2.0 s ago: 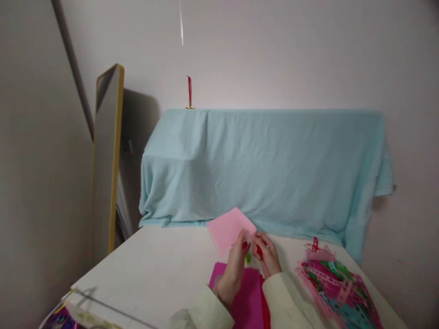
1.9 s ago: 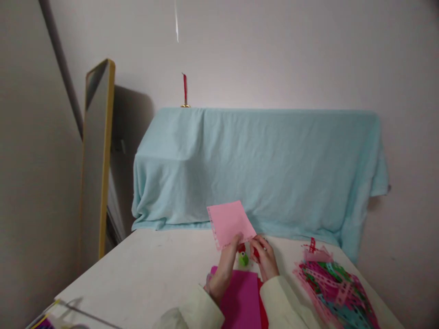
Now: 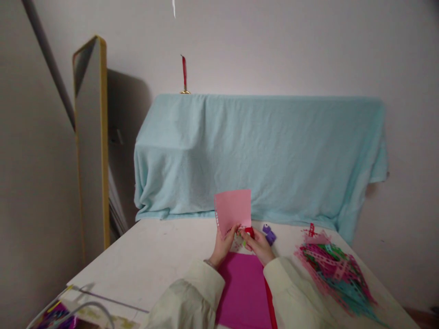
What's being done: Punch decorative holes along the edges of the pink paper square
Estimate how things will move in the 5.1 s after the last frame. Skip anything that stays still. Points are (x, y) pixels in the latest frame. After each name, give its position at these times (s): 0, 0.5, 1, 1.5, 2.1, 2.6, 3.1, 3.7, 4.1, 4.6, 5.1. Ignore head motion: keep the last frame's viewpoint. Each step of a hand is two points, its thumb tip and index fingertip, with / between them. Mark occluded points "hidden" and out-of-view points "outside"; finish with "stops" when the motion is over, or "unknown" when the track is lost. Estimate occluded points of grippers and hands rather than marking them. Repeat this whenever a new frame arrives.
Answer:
left hand: (238, 227)/(239, 225) (237, 224)/(239, 230) (242, 227)/(244, 231) (242, 228)/(243, 226) (243, 227)/(243, 226) (243, 227)/(242, 226) (242, 227)/(243, 224) (244, 228)/(246, 229) (244, 229)/(251, 244) (244, 230)/(247, 237) (246, 231)/(248, 238)
right hand: (245, 233)/(243, 233) (246, 232)/(245, 234) (250, 227)/(246, 235) (255, 225)/(250, 238) (254, 226)/(250, 237) (252, 227)/(248, 238) (253, 226)/(249, 238) (253, 228)/(252, 241) (249, 230)/(248, 243) stops

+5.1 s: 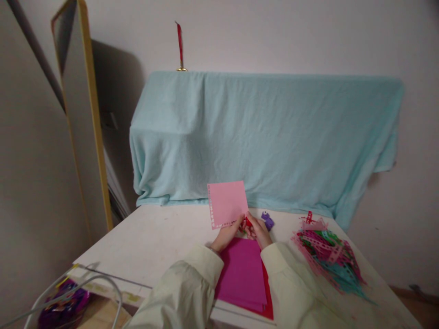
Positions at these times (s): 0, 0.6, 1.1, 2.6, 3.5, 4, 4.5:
left hand: (245, 217)/(247, 224) (244, 217)/(247, 229) (245, 218)/(248, 231) (242, 218)/(245, 224) (243, 216)/(250, 223) (242, 217)/(248, 224) (233, 216)/(241, 211)
right hand: (250, 215)/(246, 227) (249, 214)/(246, 227) (249, 215)/(246, 228) (251, 213)/(247, 225) (250, 213)/(248, 220) (250, 214)/(247, 216) (250, 215)/(246, 214)

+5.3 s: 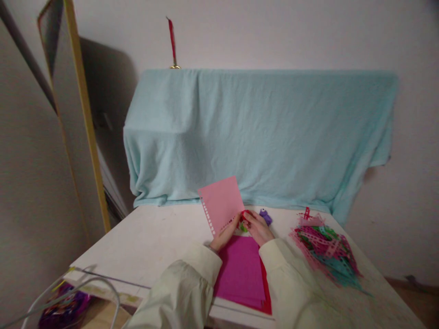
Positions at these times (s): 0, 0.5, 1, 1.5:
left hand: (229, 216)/(235, 209) (238, 213)/(244, 217) unknown

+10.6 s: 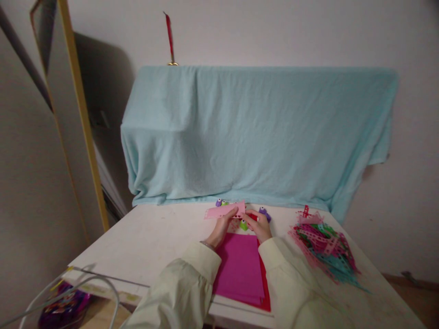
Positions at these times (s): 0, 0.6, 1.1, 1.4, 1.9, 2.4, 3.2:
light pink paper square: (226, 211) (229, 200) (238, 198) (241, 199) (243, 198) (243, 198) (240, 201)
red craft punch: (252, 217) (254, 219) (260, 215) stops
right hand: (244, 214)/(243, 216) (247, 212)/(247, 221) (251, 210)/(250, 213) (254, 210)/(253, 210) (255, 209)/(255, 210) (254, 210)/(252, 210) (253, 211)/(251, 210)

